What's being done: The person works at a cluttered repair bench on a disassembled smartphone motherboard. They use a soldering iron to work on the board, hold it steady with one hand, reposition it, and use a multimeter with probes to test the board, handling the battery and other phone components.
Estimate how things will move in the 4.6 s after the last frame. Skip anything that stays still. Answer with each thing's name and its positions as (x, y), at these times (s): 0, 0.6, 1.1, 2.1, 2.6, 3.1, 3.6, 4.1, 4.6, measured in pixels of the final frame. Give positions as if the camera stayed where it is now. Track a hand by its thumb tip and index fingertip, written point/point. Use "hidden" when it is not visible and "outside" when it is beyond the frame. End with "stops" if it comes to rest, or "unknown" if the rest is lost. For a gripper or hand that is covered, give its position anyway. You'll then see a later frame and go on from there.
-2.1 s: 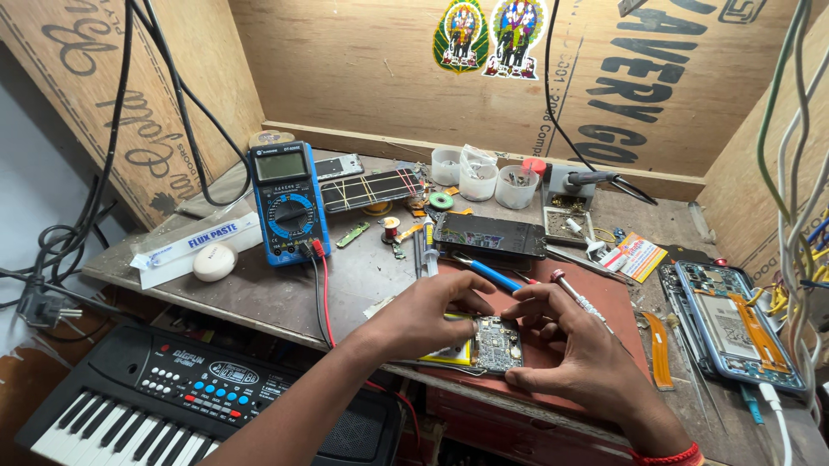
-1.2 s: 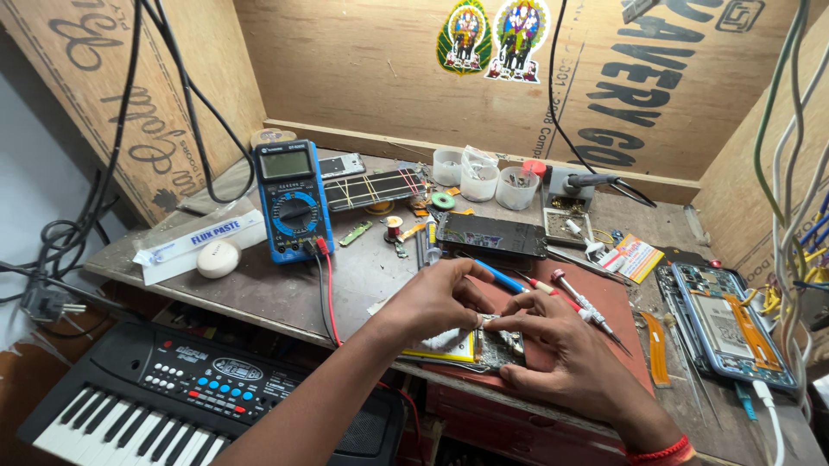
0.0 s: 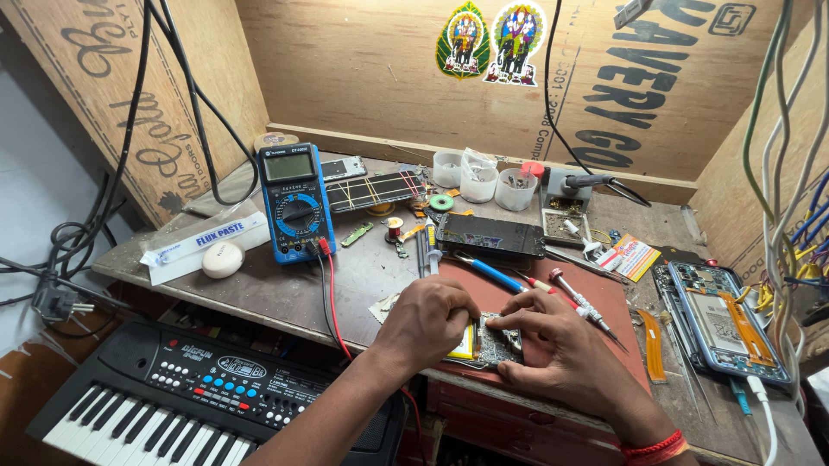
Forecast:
left hand: (461, 304)/(471, 317) (464, 314)/(469, 319) (477, 372)/(469, 314) (478, 370)/(470, 314) (481, 370)/(474, 316) (480, 366)/(465, 301) (479, 367)/(464, 292) (480, 367)/(464, 288) (488, 367)/(472, 290)
right hand: (504, 371)/(491, 327) (503, 371)/(492, 329) (507, 352)/(508, 304) (527, 341)/(505, 307) (527, 339)/(507, 319) (516, 344)/(516, 313) (537, 319)/(532, 304) (540, 317)/(529, 311) (553, 314)/(548, 297)

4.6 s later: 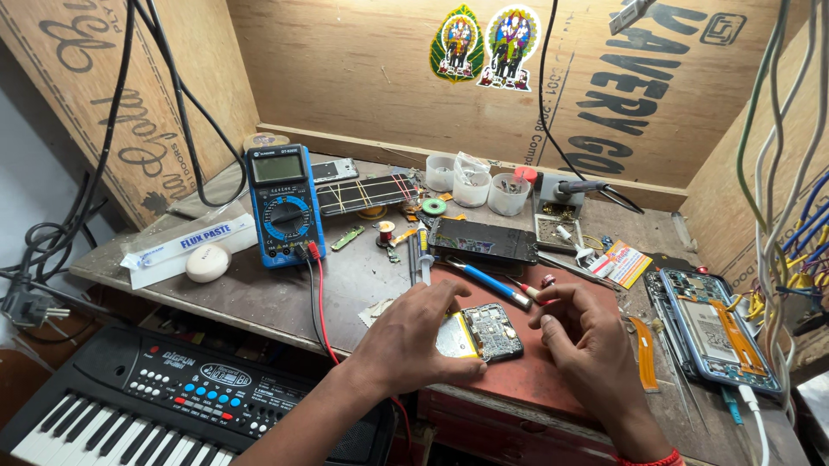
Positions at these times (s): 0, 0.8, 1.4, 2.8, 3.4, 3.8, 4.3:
left hand: (479, 374)/(464, 295) (447, 405)/(470, 353) (443, 415)/(475, 354) (445, 414)/(473, 350) (449, 420)/(481, 363) (449, 416)/(478, 362) (447, 419)/(471, 375)
right hand: (545, 320)/(540, 302) (519, 340)/(516, 333) (516, 366)/(500, 354) (497, 355)/(497, 343) (508, 355)/(499, 343) (509, 361)/(495, 348) (507, 362)/(494, 348)

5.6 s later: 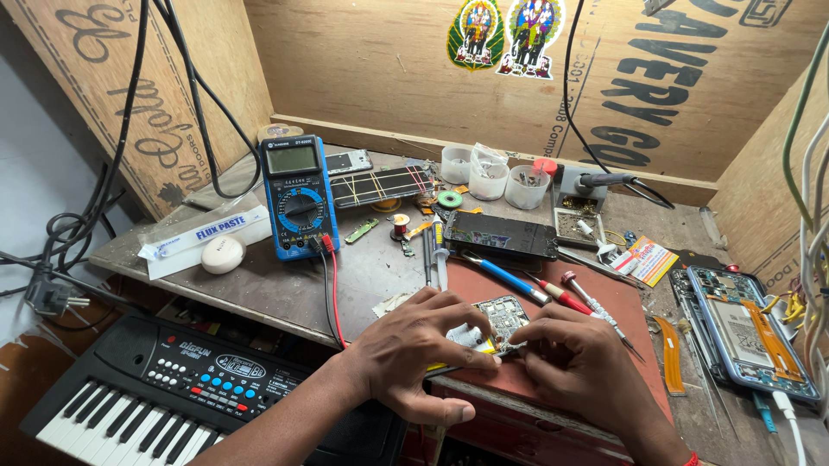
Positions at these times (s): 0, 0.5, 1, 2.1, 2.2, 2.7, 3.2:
left hand: (465, 416)/(489, 372) (464, 415)/(488, 369) (465, 411)/(489, 369) (466, 411)/(489, 368) (466, 410)/(490, 368) (459, 411)/(493, 352) (464, 411)/(489, 364)
right hand: (527, 356)/(514, 339) (527, 352)/(514, 338) (527, 357)/(509, 340) (518, 368)/(513, 351) (519, 372)/(515, 353) (529, 349)/(522, 341) (524, 356)/(512, 345)

